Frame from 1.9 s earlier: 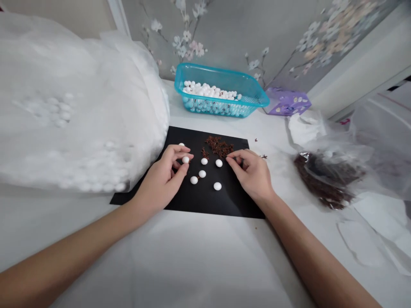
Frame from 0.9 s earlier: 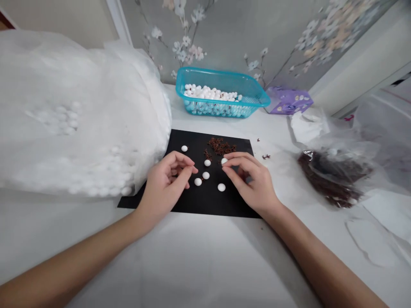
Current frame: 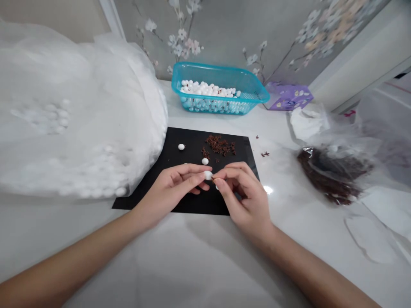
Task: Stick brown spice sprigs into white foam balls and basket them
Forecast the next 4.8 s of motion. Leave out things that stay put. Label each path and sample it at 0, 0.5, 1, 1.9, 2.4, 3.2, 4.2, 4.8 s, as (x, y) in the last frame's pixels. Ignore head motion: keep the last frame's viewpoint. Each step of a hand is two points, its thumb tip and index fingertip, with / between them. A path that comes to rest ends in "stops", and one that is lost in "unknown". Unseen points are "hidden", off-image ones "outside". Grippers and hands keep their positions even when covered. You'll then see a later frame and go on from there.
white foam ball: (208, 175) (207, 177) (208, 178) (208, 180) (191, 164) (200, 168) stops
white foam ball: hidden hidden hidden hidden hidden hidden (149, 128) (202, 178)
left hand: (207, 175)/(212, 171) (209, 178)/(212, 174) (209, 181)/(213, 177) (209, 184)/(212, 181) (192, 167)/(193, 161) (86, 119)/(79, 109) (148, 139)/(146, 125) (202, 183)/(204, 179)
right hand: (220, 181)/(217, 182) (218, 181)/(217, 183) (218, 182)/(217, 184) (213, 182)/(217, 183) (219, 173)/(224, 179) (216, 176)/(219, 177) (220, 163)/(217, 161) (212, 180)/(214, 185)

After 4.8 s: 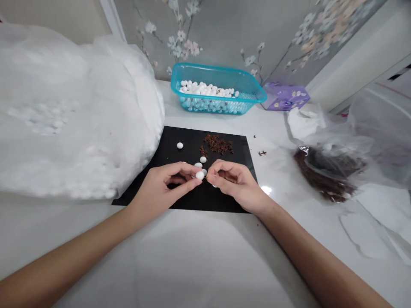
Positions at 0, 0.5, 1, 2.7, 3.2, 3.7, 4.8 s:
white foam ball: (200, 175) (199, 179) (199, 179) (184, 169) stops
white foam ball: hidden hidden hidden (89, 148) (123, 148) (164, 147) (193, 176)
left hand: (200, 180)/(202, 176) (200, 185)/(201, 180) (202, 186)/(201, 183) (87, 153)/(69, 143) unknown
right hand: (209, 177)/(212, 182) (207, 180)/(211, 183) (204, 183)/(211, 183) (218, 165)/(226, 172) (231, 157)/(228, 151) (227, 158)/(221, 153) (209, 172)/(214, 178)

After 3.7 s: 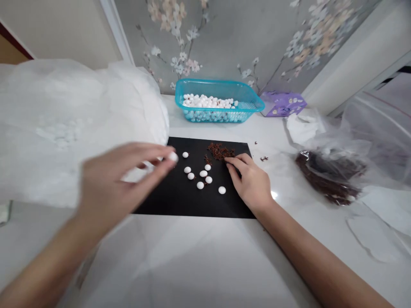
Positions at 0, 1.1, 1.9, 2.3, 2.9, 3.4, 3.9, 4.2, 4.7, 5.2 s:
white foam ball: (173, 157) (200, 183) (202, 189) (202, 191) (185, 171) (182, 173) stops
white foam ball: hidden hidden hidden hidden hidden hidden hidden hidden (113, 125) (205, 199)
brown spice sprig: hidden (214, 180) (207, 190) (206, 191) hidden hidden hidden hidden hidden hidden
left hand: (164, 169)/(167, 158) (204, 188)/(204, 180) (203, 196)/(203, 190) (203, 198)/(203, 193) (187, 177)/(185, 172) (176, 172)/(172, 157) (95, 134)/(89, 156) (86, 133)/(85, 152) (138, 145)/(128, 128) (207, 202)/(206, 198)
right hand: (231, 164)/(225, 160) (215, 179)/(220, 185) (209, 190)/(213, 196) (208, 191)/(212, 195) (233, 164)/(235, 167) (243, 163)/(240, 162) (245, 167)/(242, 166) (241, 166)/(240, 166) (240, 164)/(238, 166) (212, 185)/(212, 187)

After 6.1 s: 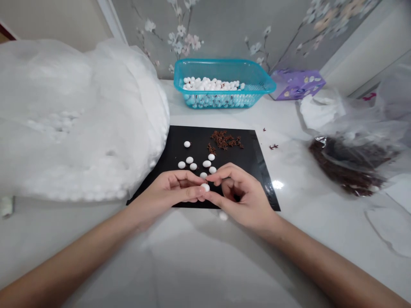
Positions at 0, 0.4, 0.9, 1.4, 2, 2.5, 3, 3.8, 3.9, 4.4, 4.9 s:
white foam ball: (223, 216) (223, 216) (223, 216) (249, 253) (205, 174) (210, 171) stops
white foam ball: (205, 187) (204, 187) (202, 185) (202, 188) (190, 176) (188, 170) stops
left hand: (206, 191)/(208, 187) (206, 191)/(209, 186) (204, 188)/(205, 171) (206, 190)/(203, 187) (189, 182)/(195, 171) (144, 152)/(149, 134) (81, 123)/(80, 119) (99, 130)/(94, 130) (94, 123)/(86, 116) (203, 185)/(205, 177) (202, 188)/(202, 182)
right hand: (207, 195)/(209, 184) (207, 196)/(208, 187) (232, 204)/(232, 179) (257, 256)/(250, 253) (212, 180)/(203, 170) (242, 149)/(240, 148) (242, 151)/(240, 151) (241, 151)/(241, 152) (241, 150)/(241, 150) (213, 181)/(214, 183) (210, 184)/(213, 188)

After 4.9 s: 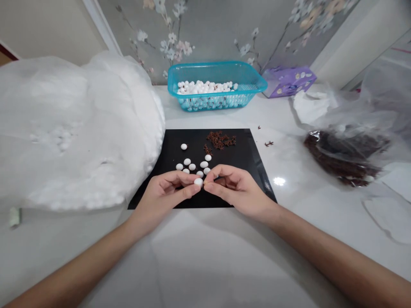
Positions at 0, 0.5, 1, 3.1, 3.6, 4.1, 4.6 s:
white foam ball: (198, 182) (199, 187) (193, 176) stops
left hand: (199, 189)/(199, 182) (198, 193)/(199, 189) (193, 181)/(194, 178) (126, 143)/(109, 120) (203, 191)/(201, 185) (201, 192)/(200, 189) (200, 194)/(200, 191)
right hand: (206, 184)/(210, 188) (202, 193)/(212, 190) (212, 172)/(221, 172) (237, 151)/(234, 151) (213, 183)/(207, 183) (212, 192)/(204, 186) (203, 196)/(200, 188)

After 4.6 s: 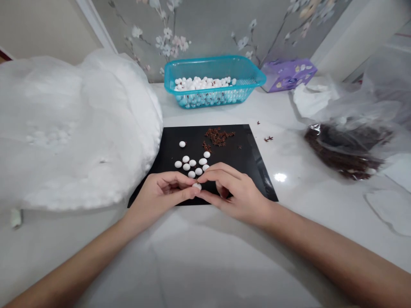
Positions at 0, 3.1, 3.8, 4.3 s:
white foam ball: (196, 187) (185, 171) stops
right hand: (202, 194)/(199, 185) (230, 149)/(228, 150) (200, 181)/(201, 185) (196, 187)/(200, 186)

